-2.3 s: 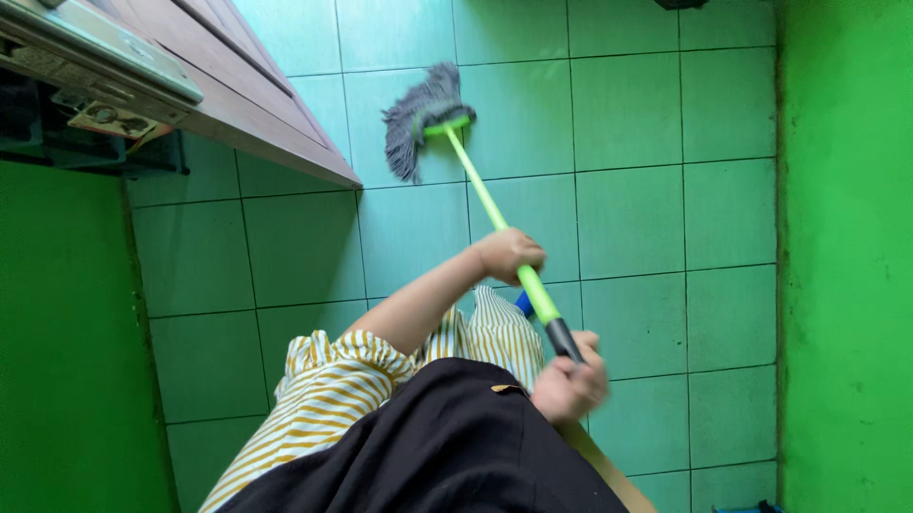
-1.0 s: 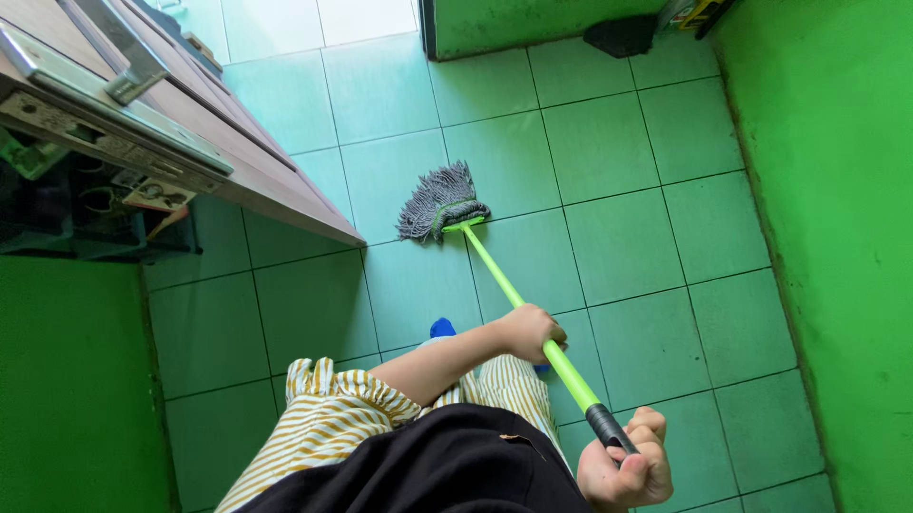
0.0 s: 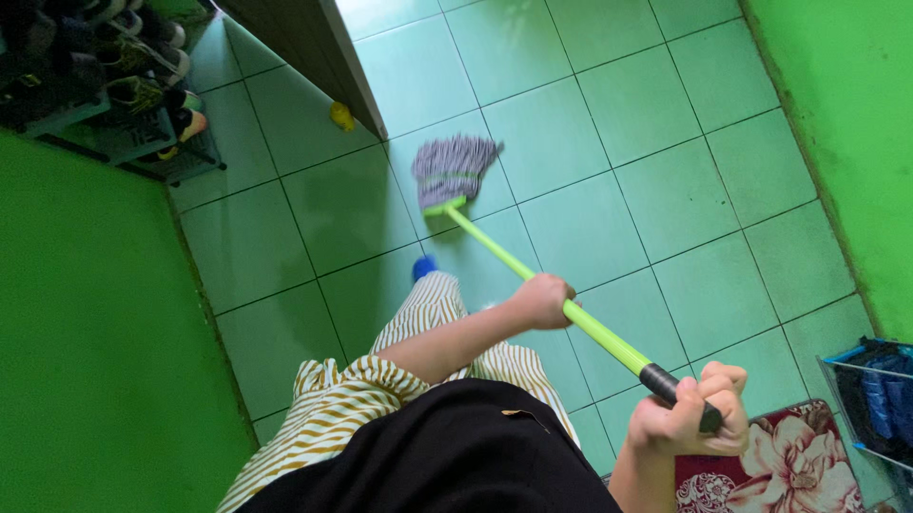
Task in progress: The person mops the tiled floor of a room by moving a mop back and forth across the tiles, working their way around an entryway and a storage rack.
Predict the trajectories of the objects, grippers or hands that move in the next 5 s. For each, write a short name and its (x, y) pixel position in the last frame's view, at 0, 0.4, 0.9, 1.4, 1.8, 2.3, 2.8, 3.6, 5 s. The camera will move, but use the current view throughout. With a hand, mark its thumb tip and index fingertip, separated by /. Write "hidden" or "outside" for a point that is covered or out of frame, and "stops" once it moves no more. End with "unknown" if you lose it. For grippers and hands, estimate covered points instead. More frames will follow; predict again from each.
mop with lime green handle and grey head: (502, 255) (417, 330) (260, 278) (298, 387) (357, 492) (276, 382) (206, 479) (242, 459) outside
left hand: (577, 310)/(562, 309) (506, 371)/(493, 364) (326, 354)/(324, 328) (391, 482)/(377, 472) outside (373, 433)/(361, 423) outside/(287, 508) (337, 494)/(332, 486) outside
right hand: (694, 383)/(703, 417) (606, 456)/(606, 480) (319, 387)/(339, 404) outside outside (380, 486)/(384, 507) outside outside outside

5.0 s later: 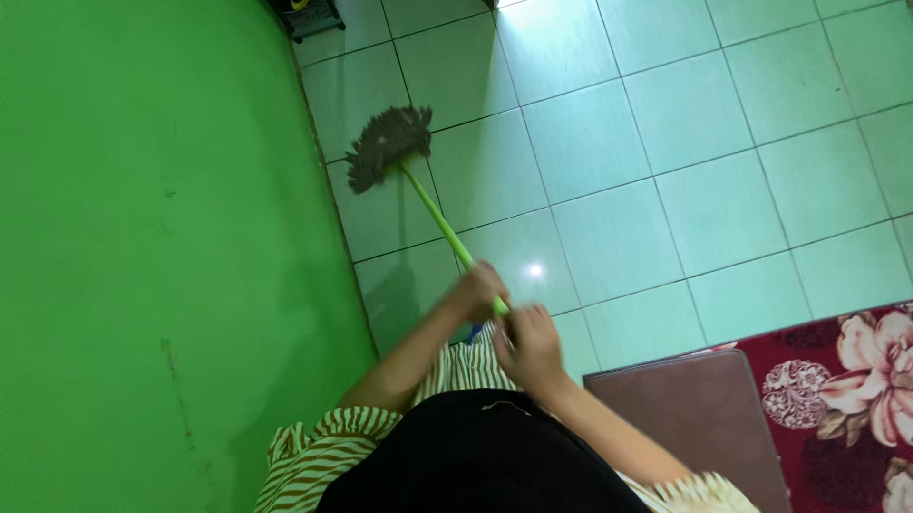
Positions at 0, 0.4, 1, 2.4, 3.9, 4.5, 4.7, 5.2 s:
mop with lime green handle and grey head: (435, 215) (380, 153) (427, 298) (417, 287) (444, 214) (471, 282) (474, 326) (508, 185)
left hand: (501, 312)/(501, 308) (429, 300)/(394, 261) (508, 390)/(489, 388) (456, 392)/(461, 388) (441, 341)/(439, 307) (477, 396)/(474, 356) (496, 431)/(484, 420) (470, 382)/(466, 337)
right hand: (498, 324)/(504, 322) (419, 235)/(425, 224) (498, 456)/(498, 431) (463, 446)/(469, 457) (470, 303)/(463, 316) (480, 401)/(468, 409) (465, 441)/(458, 467) (504, 241)/(501, 257)

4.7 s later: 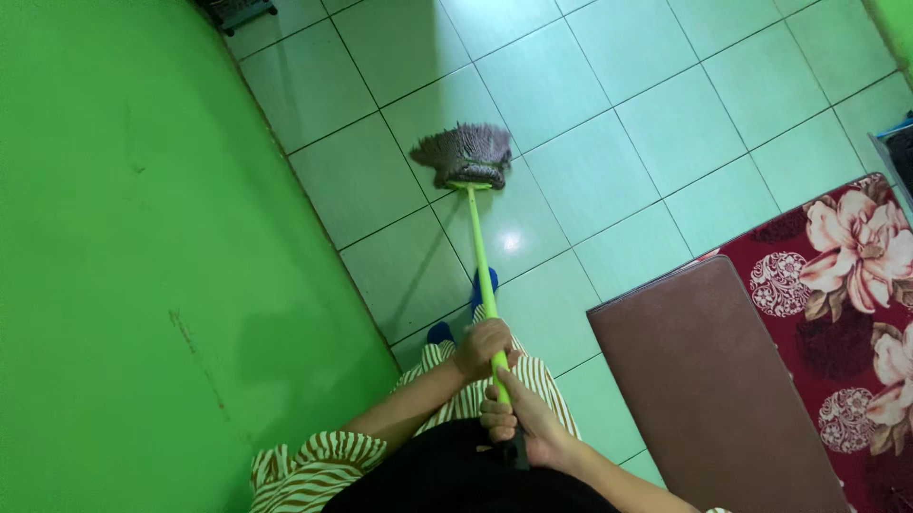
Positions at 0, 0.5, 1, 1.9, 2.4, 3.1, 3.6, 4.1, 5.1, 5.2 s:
mop with lime green handle and grey head: (481, 256) (480, 126) (474, 164) (431, 103) (392, 33) outside outside outside outside outside
left hand: (524, 354)/(509, 347) (486, 319)/(474, 275) (511, 334)/(506, 285) (495, 266)/(499, 246) (422, 152)/(421, 148) (374, 63)/(372, 56) (328, 38)/(329, 30) (322, 25)/(323, 15) outside outside
right hand: (497, 365)/(497, 389) (487, 184)/(488, 199) (505, 269)/(495, 280) (470, 202)/(470, 219) (404, 132)/(406, 148) (373, 66)/(370, 78) (346, 42)/(339, 54) (343, 22)/(338, 31) outside outside

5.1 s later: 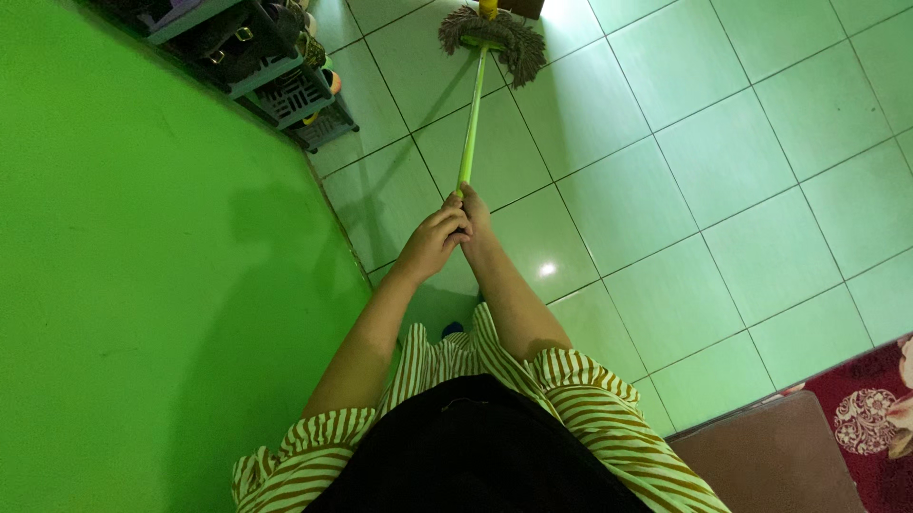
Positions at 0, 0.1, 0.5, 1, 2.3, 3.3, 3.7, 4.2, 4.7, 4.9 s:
mop with lime green handle and grey head: (474, 117) (474, 110) (479, 96) (488, 82) (505, 71) (514, 50) (514, 96) (514, 193) (470, 90) (463, 115)
brown wooden door: (521, 7) (522, 4) outside outside outside outside outside outside outside hidden
left hand: (466, 235)/(464, 230) (467, 230)/(465, 224) (475, 212)/(473, 207) (492, 196)/(490, 188) (510, 207)/(513, 184) (507, 237)/(510, 216) (497, 232)/(503, 212) (559, 305)/(559, 300) (487, 255)/(477, 218) (482, 268)/(471, 230)
right hand: (466, 180)/(457, 194) (464, 176)/(458, 189) (471, 160)/(464, 173) (480, 149)/(474, 162) (508, 133)/(504, 145) (516, 108)/(515, 122) (519, 174)/(516, 190) (563, 316)/(563, 339) (504, 168)/(510, 184) (488, 205)/(493, 223)

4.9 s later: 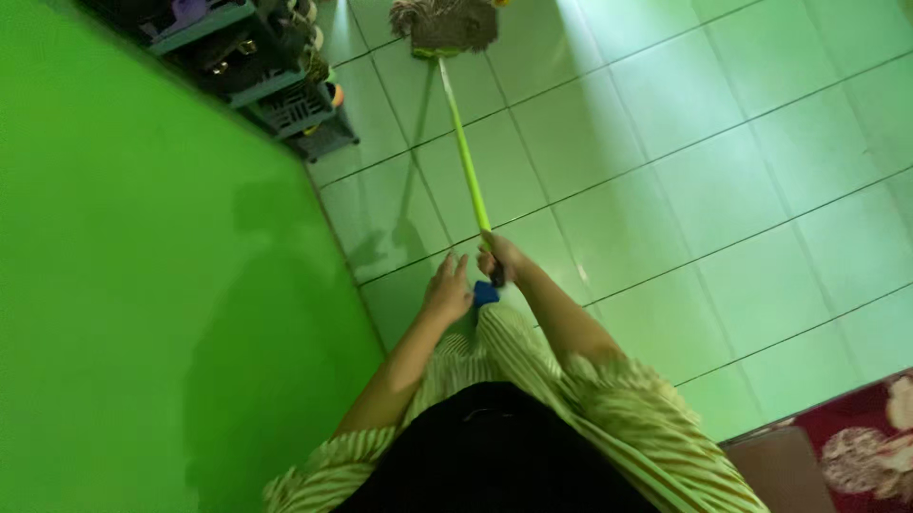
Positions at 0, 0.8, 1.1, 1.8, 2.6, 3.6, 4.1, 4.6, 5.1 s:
mop with lime green handle and grey head: (461, 140) (446, 140) (434, 124) (493, 232) (515, 277) (500, 235) (436, 226) (394, 133) (489, 280)
left hand: (471, 292)/(462, 253) (472, 321)/(465, 280) (478, 326)/(458, 278) (522, 383)/(520, 368) (557, 443)/(560, 395) (497, 343)/(503, 303) (490, 353)/(498, 328) (467, 333)/(445, 304) (544, 456)/(556, 447)
right hand: (480, 228)/(484, 247) (483, 222)/(483, 239) (458, 197)/(460, 210) (490, 319)/(477, 321) (541, 385)/(520, 366) (528, 349)/(525, 370) (495, 349)/(495, 359) (431, 215)/(432, 224) (481, 334)/(481, 346)

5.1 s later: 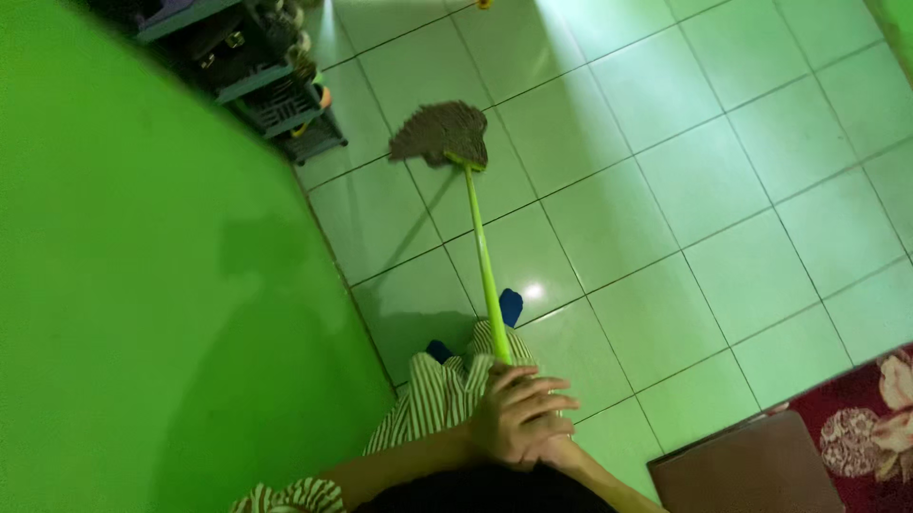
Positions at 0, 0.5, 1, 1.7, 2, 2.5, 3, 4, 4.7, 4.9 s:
mop with lime green handle and grey head: (484, 256) (484, 145) (540, 278) (599, 123) (632, 191) (685, 235) (676, 74) (743, 103) outside (788, 18)
left hand: (547, 423)/(559, 412) (476, 310)/(464, 269) (589, 444)/(612, 423) (584, 336)/(576, 299) (700, 387)/(717, 343) (763, 397)/(777, 401) (734, 203)/(748, 187) (808, 189)/(810, 175) (808, 133)/(794, 104) (863, 133)/(863, 91)
right hand: (478, 316)/(479, 328) (473, 225)/(474, 235) (549, 402)/(548, 418) (586, 200)/(593, 209) (658, 305)/(650, 317) (687, 344)/(690, 355) (690, 151)/(687, 161) (795, 215)/(792, 221) (766, 59)/(772, 61) (852, 122)/(845, 124)

